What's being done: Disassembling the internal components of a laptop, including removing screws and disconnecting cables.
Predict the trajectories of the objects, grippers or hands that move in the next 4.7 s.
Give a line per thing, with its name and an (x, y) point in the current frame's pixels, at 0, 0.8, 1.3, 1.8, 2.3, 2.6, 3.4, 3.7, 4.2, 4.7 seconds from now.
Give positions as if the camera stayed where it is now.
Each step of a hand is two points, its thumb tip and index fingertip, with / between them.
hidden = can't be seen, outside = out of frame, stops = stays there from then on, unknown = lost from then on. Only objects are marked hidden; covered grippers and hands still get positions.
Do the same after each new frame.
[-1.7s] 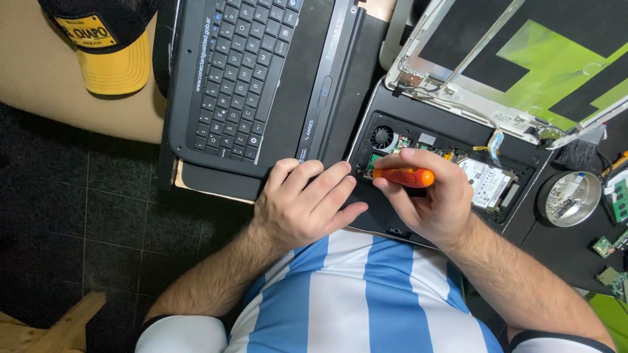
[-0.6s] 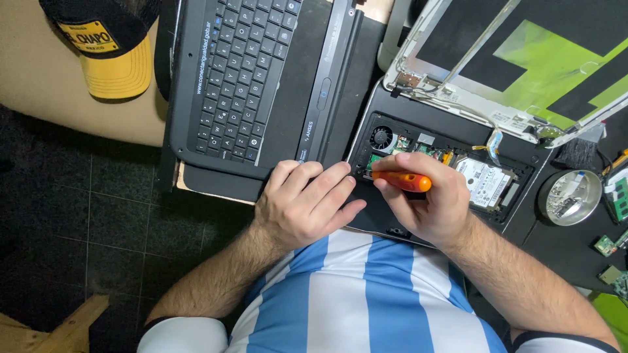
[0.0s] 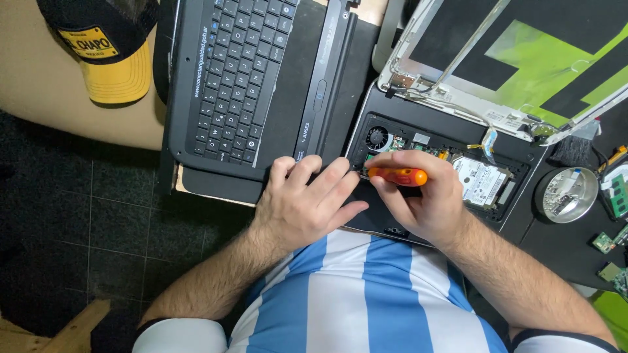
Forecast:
left hand: (365, 203)/(355, 176) (358, 199)/(351, 178) (359, 197)/(354, 178) (362, 200)/(353, 178) (361, 200)/(348, 181) (359, 198)/(349, 180) (359, 196)/(348, 180) (357, 196)/(348, 181) (357, 198)/(335, 181) (353, 199)/(338, 185)
right hand: (373, 179)/(394, 151) (372, 182)/(382, 167) (370, 180)/(383, 165) (371, 179)/(383, 166) (371, 180)/(383, 168) (368, 181)/(379, 168) (366, 181)/(374, 168) (369, 182)/(374, 164) (378, 174)/(388, 199) (370, 183)/(396, 190)

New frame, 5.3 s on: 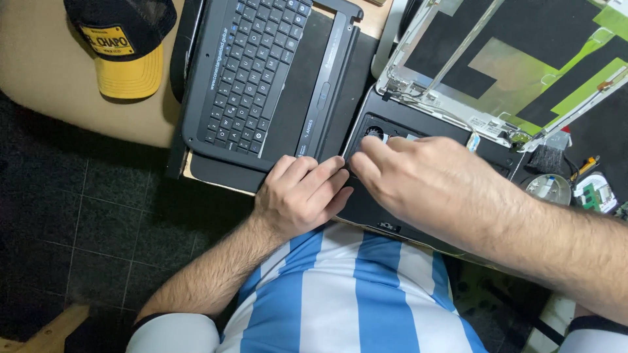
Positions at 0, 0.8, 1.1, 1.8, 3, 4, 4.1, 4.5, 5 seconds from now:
orange and red screwdriver: hidden hidden hidden hidden (612, 238) (587, 238) (597, 243) (597, 241) (580, 235)
left hand: (351, 187)/(343, 173) (354, 187)/(335, 179) (355, 184)/(346, 172) (337, 176)/(329, 184) (416, 196)/(392, 185) (415, 184)/(403, 168) (413, 182)/(403, 167) stops
right hand: (380, 169)/(384, 176) (377, 171)/(381, 176) (372, 165)/(376, 171) (349, 167)/(357, 171) (612, 227)/(613, 228) (576, 224)/(588, 229) (590, 229)/(595, 234) (591, 228)/(598, 233) (569, 222)/(580, 225)

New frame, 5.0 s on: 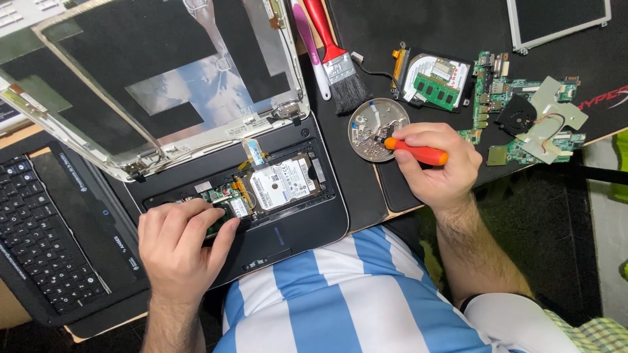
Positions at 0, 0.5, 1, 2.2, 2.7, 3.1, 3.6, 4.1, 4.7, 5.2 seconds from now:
orange and red screwdriver: (415, 151) (414, 150) (422, 148) (312, 204) (309, 202) (308, 205) (306, 210) (303, 208) (277, 196) (321, 182)
left hand: (235, 213)/(218, 213) (235, 213)/(218, 214) (235, 214)/(217, 216) (255, 231)/(247, 219) (252, 229)/(249, 224) (252, 226)/(250, 224) (253, 222)/(250, 223) (237, 226)/(220, 224) (137, 241)/(141, 236) (168, 223)/(140, 207)
right hand: (397, 145)/(410, 141) (395, 144)/(407, 139) (404, 142)/(417, 136) (307, 208)/(314, 193) (306, 206)/(311, 191) (301, 210)/(308, 194) (295, 216)/(305, 201) (297, 217)/(305, 197) (265, 203)/(279, 182) (304, 190)/(327, 161)

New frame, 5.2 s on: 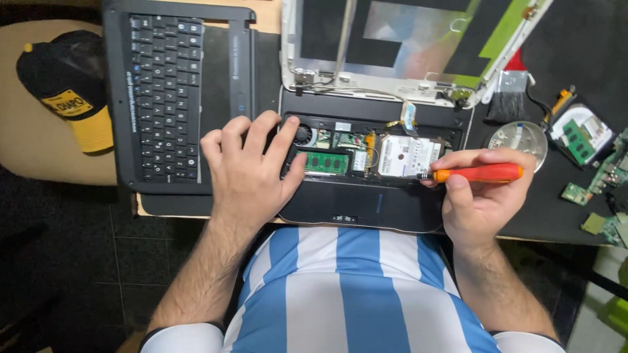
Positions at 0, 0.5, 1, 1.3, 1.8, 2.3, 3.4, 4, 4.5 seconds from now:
orange and red screwdriver: (474, 175) (413, 182) (394, 186) (391, 186) (389, 189) (389, 191) hidden hidden hidden
left hand: (300, 148)/(292, 122) (347, 190)/(349, 184) (344, 190)/(344, 184) (344, 191)/(345, 183) (345, 192)/(345, 184) (345, 191)/(345, 183) (341, 191)/(338, 187) (340, 191)/(331, 191) (342, 192)/(339, 188)
right hand: (456, 175)/(488, 159) (387, 180)/(418, 165) (374, 186)/(397, 171) (370, 186)/(392, 170) (368, 187)/(389, 173) (368, 188)/(389, 175) (374, 173)/(389, 192) (360, 182)/(365, 189) (366, 186)/(368, 180)

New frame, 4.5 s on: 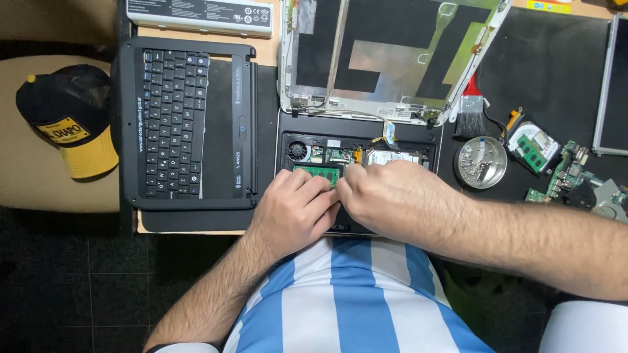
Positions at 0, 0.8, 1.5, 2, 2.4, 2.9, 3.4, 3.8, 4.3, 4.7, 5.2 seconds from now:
orange and red screwdriver: hidden hidden hidden (370, 200) (483, 234) (545, 194) (531, 199) (522, 200) (521, 197) (515, 195) (535, 194)
left hand: (337, 201)/(334, 198) (337, 200)/(335, 198) (340, 200)/(332, 199) (342, 202)/(345, 194) (352, 205)/(353, 192) (365, 188)/(348, 194) (364, 191)/(351, 191) stops
right hand: (360, 193)/(361, 188) (369, 194)/(357, 187) (367, 194)/(361, 186) (382, 209)/(378, 203) (473, 234)/(468, 227) (538, 183)/(539, 182) (522, 186)/(531, 187) (510, 189)/(518, 189) (505, 187)/(518, 186) (500, 185)/(512, 185) (526, 187)/(534, 186)

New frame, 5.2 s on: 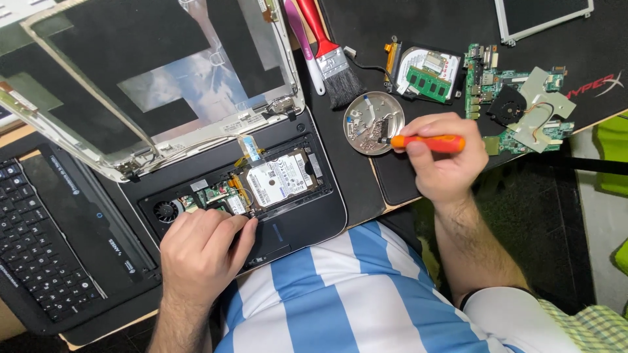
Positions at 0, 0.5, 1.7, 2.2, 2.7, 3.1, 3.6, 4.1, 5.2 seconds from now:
orange and red screwdriver: (427, 143) (413, 149) (322, 200) (378, 178) (370, 184) (365, 184) (349, 188) (326, 193) hidden
left hand: (253, 216)/(241, 226) (246, 217)/(241, 227) (276, 219)/(269, 218) (293, 227)/(281, 209) (296, 224)/(290, 206) (295, 223)/(291, 205) (295, 223)/(292, 206) (294, 227)/(286, 214) (293, 228)/(289, 208)
right hand: (413, 140)/(425, 132) (413, 147)/(417, 137) (317, 203)/(322, 186) (371, 177)/(380, 164) (358, 178)/(368, 172) (352, 179)/(361, 172) (327, 184)/(337, 175) (326, 194)/(356, 196) (341, 196)/(334, 189)

